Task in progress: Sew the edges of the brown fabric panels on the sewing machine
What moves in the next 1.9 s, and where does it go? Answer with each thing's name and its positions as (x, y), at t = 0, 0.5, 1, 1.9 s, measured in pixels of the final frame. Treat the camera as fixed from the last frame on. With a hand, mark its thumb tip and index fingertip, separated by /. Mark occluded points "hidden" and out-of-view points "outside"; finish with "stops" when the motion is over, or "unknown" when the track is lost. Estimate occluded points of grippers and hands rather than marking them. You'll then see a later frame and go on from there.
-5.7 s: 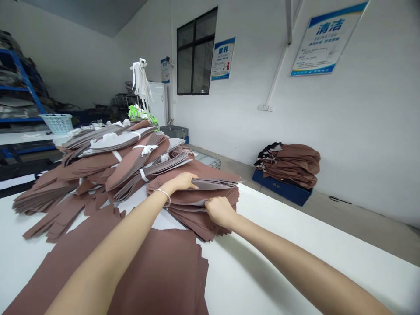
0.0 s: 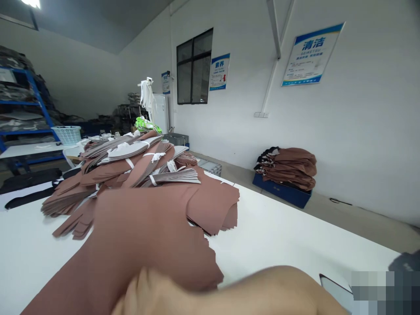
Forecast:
loose batch of brown fabric panels: (154, 241) (155, 265) (179, 269) (182, 265)
brown panel stack with white tag: (210, 201) (210, 201) (210, 201) (198, 190)

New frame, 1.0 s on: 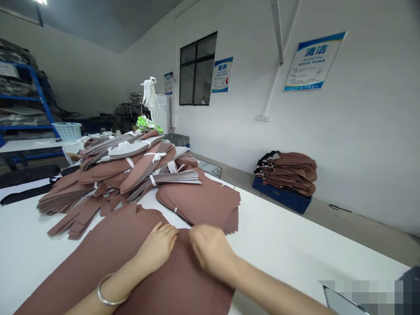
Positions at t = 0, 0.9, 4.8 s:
loose batch of brown fabric panels: (177, 276) (181, 267) (181, 267)
brown panel stack with white tag: (205, 200) (199, 193) hidden

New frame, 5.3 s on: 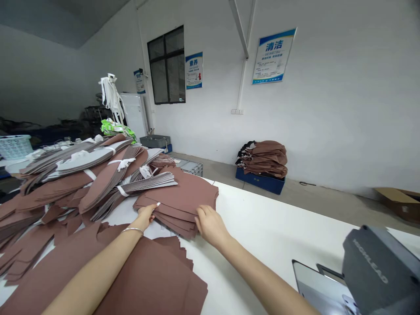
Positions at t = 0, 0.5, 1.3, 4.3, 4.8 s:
left hand: (154, 201)/(154, 204) (158, 196)/(148, 196) (164, 195)/(151, 194) unknown
right hand: (199, 219)/(198, 214) (186, 207)/(188, 202) (188, 200)/(179, 200) (174, 216)/(173, 206) (180, 206)/(172, 207)

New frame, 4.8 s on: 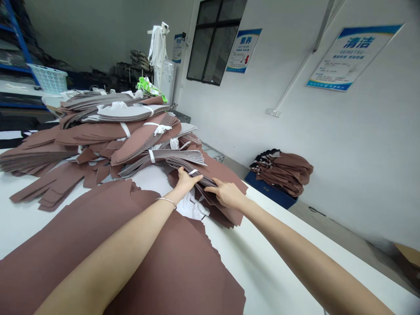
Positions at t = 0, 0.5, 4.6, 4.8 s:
brown panel stack with white tag: (212, 181) (213, 180) (219, 226) (219, 226)
right hand: (217, 193)/(206, 189) (213, 196)/(212, 196) (237, 221)/(235, 222) (238, 222)/(234, 219)

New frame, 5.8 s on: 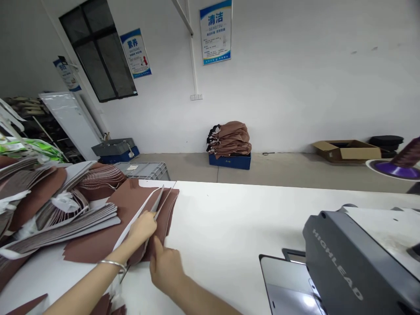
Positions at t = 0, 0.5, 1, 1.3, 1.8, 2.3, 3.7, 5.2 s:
left hand: (153, 221)/(157, 219) (159, 226)/(158, 214) (146, 220)/(156, 214) (160, 222)/(157, 221) (149, 221)/(159, 216) (157, 226)/(158, 220) (151, 224)/(153, 227) (150, 208)/(148, 209)
right hand: (155, 261)/(157, 237) (156, 263)/(147, 247) (163, 248)/(162, 234) (157, 260)/(154, 235) (164, 254)/(163, 238) (160, 260)/(157, 233) unknown

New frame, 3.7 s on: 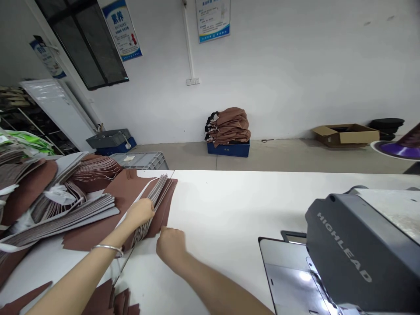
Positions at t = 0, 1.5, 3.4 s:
brown panel bundle tied with white strip: (128, 210) (131, 211) outside
left hand: (150, 213)/(152, 216) (147, 198)/(144, 198) unknown

